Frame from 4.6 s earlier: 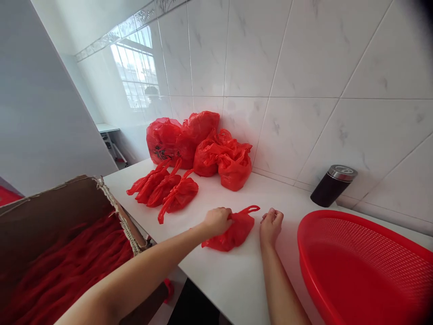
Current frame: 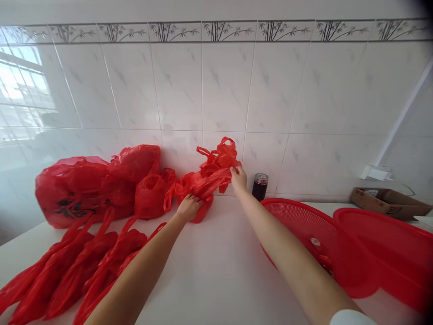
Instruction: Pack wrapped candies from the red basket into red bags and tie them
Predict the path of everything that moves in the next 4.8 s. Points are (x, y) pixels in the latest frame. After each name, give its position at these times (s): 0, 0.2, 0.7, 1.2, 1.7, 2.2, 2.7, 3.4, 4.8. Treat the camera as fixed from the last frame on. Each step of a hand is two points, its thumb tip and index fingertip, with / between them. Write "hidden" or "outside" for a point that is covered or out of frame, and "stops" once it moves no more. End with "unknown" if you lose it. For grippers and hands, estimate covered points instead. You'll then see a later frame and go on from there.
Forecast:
thin red plastic bag: (208, 182) (217, 185) (223, 180) (247, 251) (231, 293) (205, 306) (207, 307) (229, 314) (234, 314)
crumpled red plastic bag: (222, 155) (230, 163) (231, 193) stops
small crumpled red plastic bag: hidden hidden hidden hidden hidden (226, 186) (187, 187) (192, 186) (192, 186)
left hand: (204, 209)/(203, 205) (202, 201)/(204, 197) (212, 195)/(209, 185) (220, 260)/(219, 263) (193, 315)/(196, 310) outside/(175, 305) outside/(175, 307) outside/(179, 324) (189, 304)/(200, 278)
right hand: (233, 166)/(230, 170) (235, 172)/(236, 176) (238, 154)/(235, 160) (285, 238)/(277, 244) (259, 266)/(254, 249) (232, 189)/(234, 191) (192, 201)/(192, 194) outside/(279, 323) (318, 287)/(298, 253)

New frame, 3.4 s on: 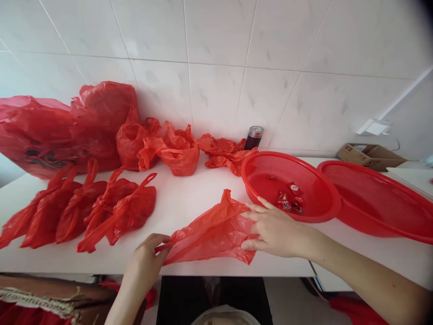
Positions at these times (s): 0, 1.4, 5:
bunch of red wrapped candies: (290, 199) (287, 199) (230, 207)
left hand: (172, 243)/(171, 242) (179, 230)/(188, 214) unknown
right hand: (243, 245)/(250, 238) (286, 217)/(276, 195) (257, 184)/(253, 175)

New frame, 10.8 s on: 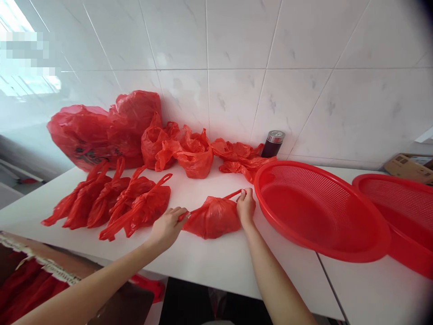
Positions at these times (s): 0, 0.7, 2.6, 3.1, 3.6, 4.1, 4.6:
empty red plastic bag: (242, 167) (242, 167) (242, 167) (242, 167) (239, 167) (234, 175) (218, 196)
left hand: (187, 215)/(188, 220) (216, 207)/(216, 208) unknown
right hand: (243, 192)/(241, 192) (242, 189)/(240, 191) (232, 193)/(232, 194) (234, 193)/(232, 193) (232, 193)/(230, 191) (231, 193)/(229, 192) (233, 189)/(233, 182)

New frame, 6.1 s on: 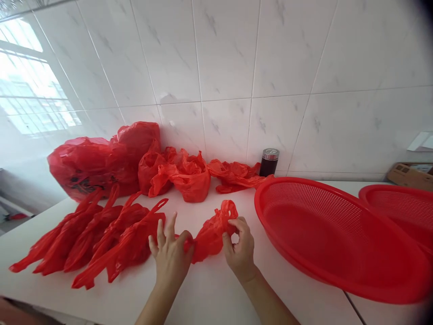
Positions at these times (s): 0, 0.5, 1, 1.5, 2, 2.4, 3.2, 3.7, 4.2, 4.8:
filled red plastic bag with loop handle: (133, 244) (133, 244) (133, 244) (133, 244) (133, 244) (133, 244) (147, 243) (187, 278) (191, 272) (215, 305)
empty red plastic bag: (211, 235) (189, 224) (193, 250) (177, 236) (187, 241) (230, 203) (225, 213) stops
left hand: (188, 238)/(190, 242) (154, 237)/(146, 241) (175, 241)/(171, 250) (145, 233)/(148, 241) (149, 238)/(155, 225) (204, 202)/(207, 199) (148, 243)/(149, 243) (194, 262)/(189, 268) (181, 251)/(176, 265) (207, 294)/(211, 287)
right hand: (228, 230)/(226, 223) (228, 220)/(236, 212) (213, 245)/(204, 233) (228, 219)/(232, 218) (225, 231)/(222, 230) (222, 224)/(216, 221) (207, 242)/(202, 235) (205, 255)/(207, 252) (217, 251)/(226, 253) (229, 292)/(232, 286)

